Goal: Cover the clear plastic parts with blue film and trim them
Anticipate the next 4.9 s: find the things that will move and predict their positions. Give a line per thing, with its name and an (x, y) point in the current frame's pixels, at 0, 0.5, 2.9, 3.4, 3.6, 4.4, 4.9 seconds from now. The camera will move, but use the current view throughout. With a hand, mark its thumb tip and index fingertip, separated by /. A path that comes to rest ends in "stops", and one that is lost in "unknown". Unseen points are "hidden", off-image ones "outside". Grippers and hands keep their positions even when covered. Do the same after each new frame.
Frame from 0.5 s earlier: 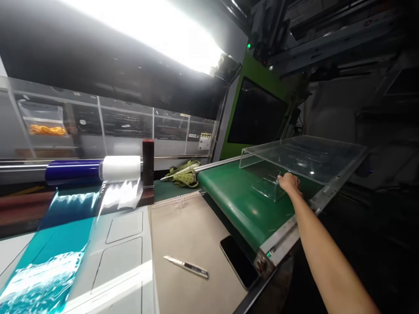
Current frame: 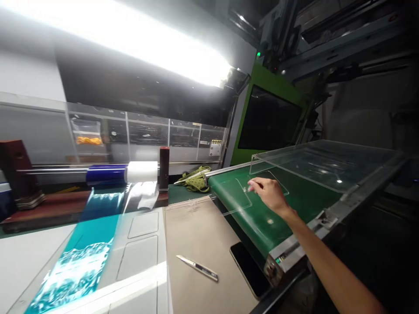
clear plastic plate: (232, 197) (52, 63) hidden hidden hidden outside outside
clear plastic plate: (270, 179) (213, 120) hidden hidden outside outside outside
clear plastic sprue: (249, 188) (141, 98) hidden hidden outside outside outside
right hand: (251, 180)/(249, 186) (152, 114)/(147, 104) unknown

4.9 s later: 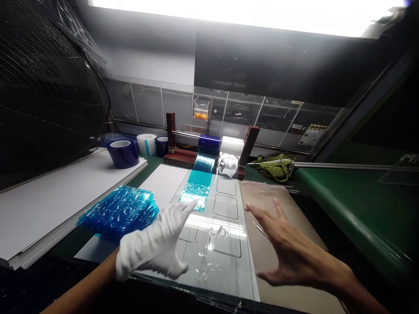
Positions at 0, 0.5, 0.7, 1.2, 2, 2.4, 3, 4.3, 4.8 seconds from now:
metal utility knife: (261, 231) (261, 231) (261, 231) (261, 231) (241, 300) outside hidden (273, 245) (273, 245)
clear plastic plate: (195, 244) (206, 269) (209, 233) (204, 235) (211, 306) outside (221, 288) (222, 237) (226, 236)
clear plastic plate: (244, 246) (253, 267) (259, 232) (263, 207) (256, 206) stops
clear plastic sprue: (217, 233) (230, 278) (235, 220) hidden hidden hidden hidden hidden hidden
left hand: (185, 260)/(202, 202) (187, 247)/(213, 236) (207, 235)/(200, 202) (218, 240)/(202, 208) outside/(219, 257) (219, 301)/(229, 264) (217, 313)/(227, 242) (156, 248)/(199, 252) (155, 241)/(192, 253)
right hand: (258, 264)/(244, 205) (286, 309)/(258, 233) (266, 252)/(259, 206) (258, 214)/(260, 200) outside outside outside (228, 244)/(230, 208) (237, 218)/(245, 197)

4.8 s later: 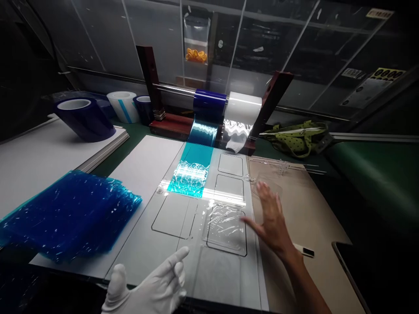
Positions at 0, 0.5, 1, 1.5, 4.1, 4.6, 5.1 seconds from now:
metal utility knife: (300, 249) (300, 249) (300, 249) (300, 249) (291, 237) outside outside
clear plastic plate: (266, 188) (276, 190) (244, 298) (223, 294) outside outside outside
clear plastic sprue: hidden (263, 177) outside (261, 304) hidden hidden hidden
left hand: (120, 260)/(183, 255) (157, 299)/(196, 243) outside/(242, 256) outside/(225, 249) outside/(220, 278) outside/(225, 290) outside
right hand: (243, 213)/(258, 185) (266, 171)/(261, 178) outside/(318, 296) (270, 299)/(255, 297) (296, 243)/(281, 239) unknown

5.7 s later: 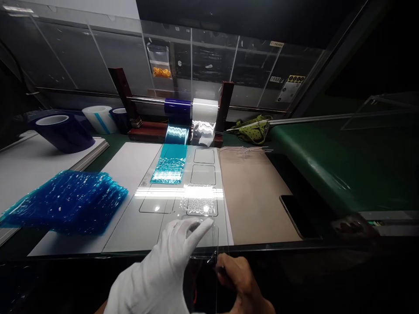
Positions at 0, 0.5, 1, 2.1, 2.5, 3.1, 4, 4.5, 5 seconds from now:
metal utility knife: (217, 263) (257, 207) (260, 208) (260, 208) (260, 208) (260, 208) hidden hidden hidden
clear plastic plate: (202, 263) (175, 266) outside outside (151, 243) (182, 190) (200, 168) (197, 201) (197, 201)
left hand: (205, 288)/(209, 218) (179, 307)/(165, 217) outside/(97, 295) outside/(94, 290) (171, 252)/(121, 223) (193, 195)/(157, 171) (163, 187)/(135, 176) (162, 150)/(156, 152) (157, 166)/(154, 166)
right hand: outside/(225, 291) (244, 208)/(244, 203) (188, 290)/(191, 295) (189, 298)/(187, 282) (174, 293)/(181, 242) (194, 211)/(199, 179) (211, 178)/(206, 154) (211, 182)/(215, 156) (207, 171)/(204, 170)

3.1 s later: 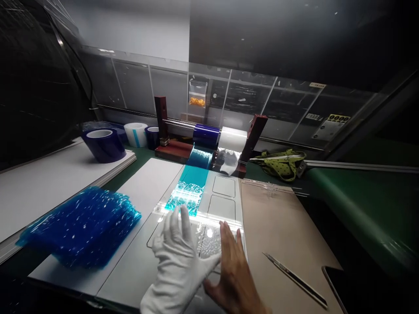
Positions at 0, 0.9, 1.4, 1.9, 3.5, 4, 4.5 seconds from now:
metal utility knife: (295, 279) hidden hidden hidden (289, 272) (242, 272) (227, 265)
clear plastic plate: (202, 237) (222, 208) (217, 249) stops
blue film strip: (191, 186) (191, 186) (189, 188) (190, 186) hidden (173, 224) (173, 224)
clear film strip: (222, 207) (222, 207) (222, 207) (219, 207) (209, 250) stops
left hand: (213, 244)/(178, 207) (178, 219)/(153, 200) (183, 173)/(177, 174) (176, 192)/(173, 190) unknown
right hand: (210, 267)/(223, 226) (232, 217)/(230, 188) (232, 224)/(241, 194) (232, 213)/(227, 209) (281, 276)/(278, 270) (233, 267)/(228, 268) (219, 260)/(218, 270)

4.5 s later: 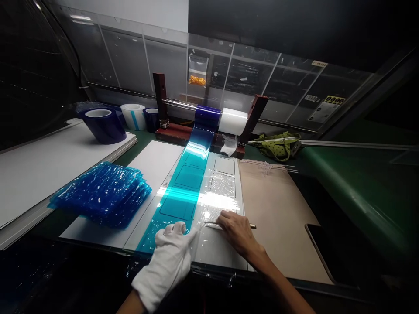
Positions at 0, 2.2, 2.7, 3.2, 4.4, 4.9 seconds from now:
metal utility knife: (229, 226) (268, 230) (221, 188) (269, 205) (268, 236) (249, 227)
left hand: (190, 250)/(195, 228) (188, 177)/(183, 172) unknown
right hand: (223, 221)/(222, 228) (259, 227)/(258, 228) (212, 188)/(214, 188) (259, 201)/(257, 207) (266, 233)/(264, 240) unknown

